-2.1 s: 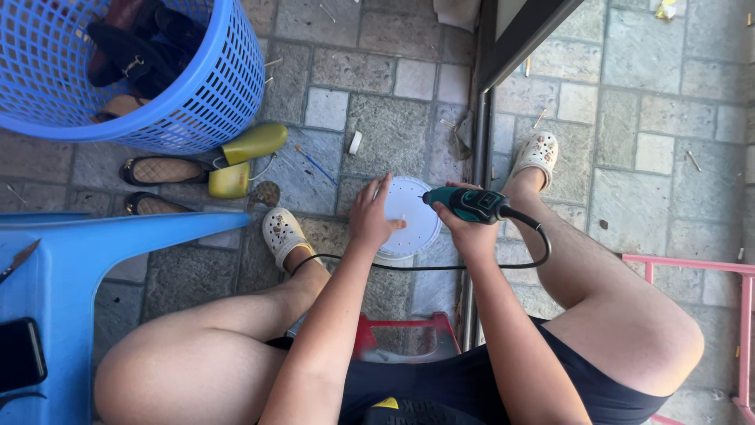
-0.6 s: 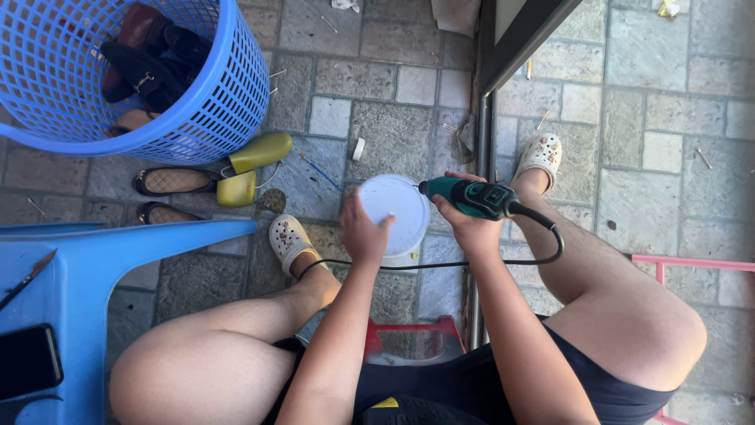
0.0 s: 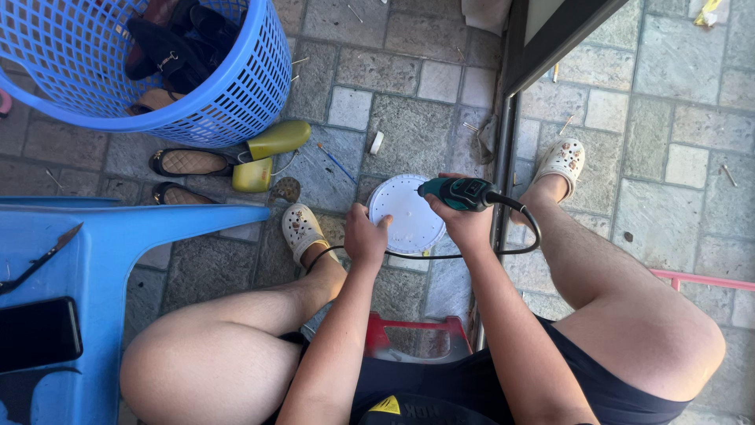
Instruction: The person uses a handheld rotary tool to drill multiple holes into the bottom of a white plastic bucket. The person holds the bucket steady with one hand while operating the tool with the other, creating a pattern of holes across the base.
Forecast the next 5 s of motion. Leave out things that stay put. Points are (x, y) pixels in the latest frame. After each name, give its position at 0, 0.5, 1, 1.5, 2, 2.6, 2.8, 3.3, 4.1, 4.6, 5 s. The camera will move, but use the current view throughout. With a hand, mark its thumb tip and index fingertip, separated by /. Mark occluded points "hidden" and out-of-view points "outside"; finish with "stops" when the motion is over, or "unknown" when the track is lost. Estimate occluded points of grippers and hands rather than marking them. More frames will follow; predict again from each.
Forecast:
teal and black corded rotary tool: (457, 192) (454, 190) (445, 201) (464, 203) (464, 206) (454, 210) (481, 204) (476, 210) (454, 196) (474, 203) (473, 204)
left hand: (391, 218)/(367, 214) (391, 218)/(369, 213) (392, 218)/(369, 211) (390, 218)/(369, 198) (389, 218)/(369, 199) (390, 216)/(370, 198) (394, 204)/(380, 171) (387, 194)/(355, 186) (389, 220)/(375, 225) stops
right hand: (428, 199)/(442, 179) (424, 198)/(439, 178) (417, 205)/(433, 183) (435, 209)/(451, 190) (436, 209)/(452, 192) (427, 218)/(443, 197) (448, 207)/(467, 188) (442, 212)/(461, 192) (425, 204)/(440, 187) (444, 207)/(458, 190) (445, 207)/(458, 191)

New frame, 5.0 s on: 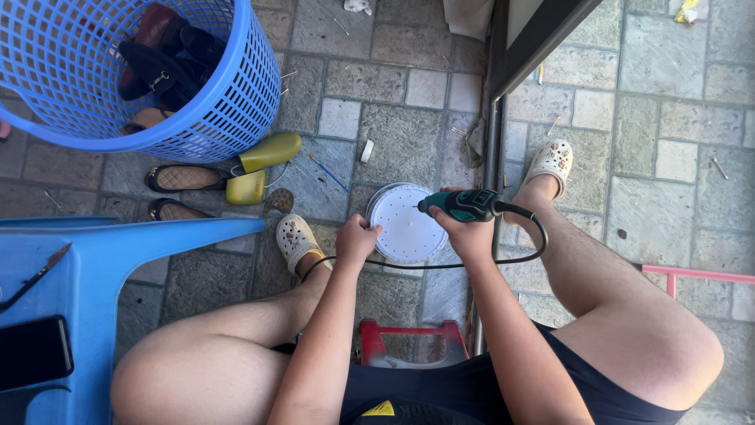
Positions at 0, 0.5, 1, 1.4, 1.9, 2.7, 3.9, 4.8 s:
teal and black corded rotary tool: (460, 205) (448, 202) (487, 209) (552, 248) (542, 201) (482, 172) (441, 210) (441, 207)
white plastic bucket: (408, 224) (406, 222) (407, 221) (413, 237) (413, 237) (413, 237) (393, 221) (393, 223)
left hand: (380, 228)/(367, 228) (379, 226)/(366, 227) (377, 228)/(365, 223) (339, 249)/(337, 252) (384, 287)/(380, 279) (358, 243)/(352, 236) (377, 257)/(362, 217) (380, 260)/(362, 221)
right hand: (432, 210)/(445, 194) (421, 210)/(436, 191) (453, 210)/(471, 184) (528, 243)/(530, 210) (525, 188)/(518, 176) (456, 165)/(462, 139) (413, 219)/(425, 197) (413, 216)/(424, 193)

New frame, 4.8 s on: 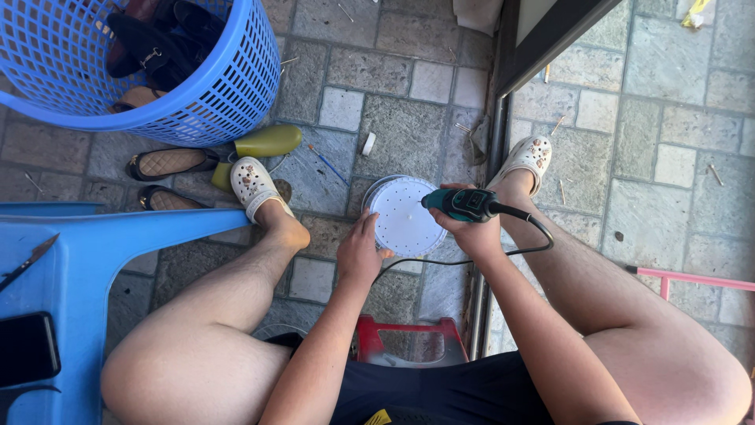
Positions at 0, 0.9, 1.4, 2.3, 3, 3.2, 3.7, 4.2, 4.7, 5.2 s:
teal and black corded rotary tool: (460, 204) (454, 204) (489, 210) (462, 223) (445, 221) (446, 221) (447, 211) stops
white plastic bucket: (406, 217) (407, 218) (409, 218) (401, 235) (396, 232) (400, 229) (401, 216) stops
left hand: (391, 254)/(374, 215) (393, 256)/(375, 215) (403, 260)/(381, 231) (392, 224)/(376, 197) (387, 207)/(369, 200) (380, 201)/(368, 198) (374, 227)/(362, 211) (375, 233)/(363, 214) stops
right hand: (432, 213)/(444, 190) (428, 215)/(440, 191) (455, 215)/(470, 191) (430, 232)/(442, 205) (415, 232)/(425, 204) (414, 230)/(425, 204) (417, 218)/(430, 192) stops

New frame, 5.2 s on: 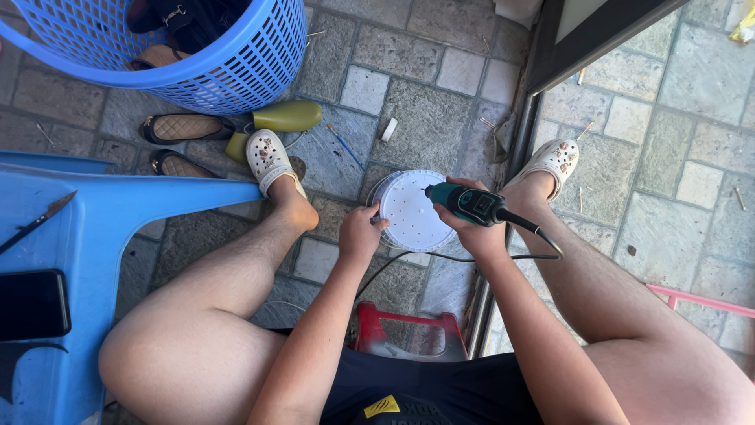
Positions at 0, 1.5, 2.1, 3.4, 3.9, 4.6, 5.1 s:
teal and black corded rotary tool: (467, 203) (466, 203) (460, 204) (508, 212) (475, 209) (450, 209) (450, 208)
right hand: (434, 209)/(450, 182) (434, 210)/(450, 186) (430, 212)/(444, 188) (468, 213)/(486, 185) (442, 214)/(458, 189) (421, 218)/(434, 193) (420, 215)/(434, 192)

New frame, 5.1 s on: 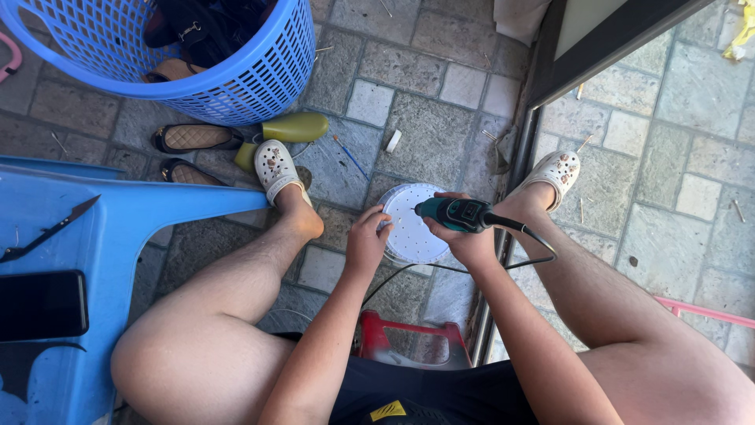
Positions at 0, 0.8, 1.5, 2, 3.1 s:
teal and black corded rotary tool: (454, 214) (466, 214) (454, 221) (451, 222) (470, 222)
right hand: (424, 221)/(438, 198) (434, 221)/(449, 197) (424, 231)/(438, 206) (422, 232)/(436, 207) (440, 229)/(453, 203)

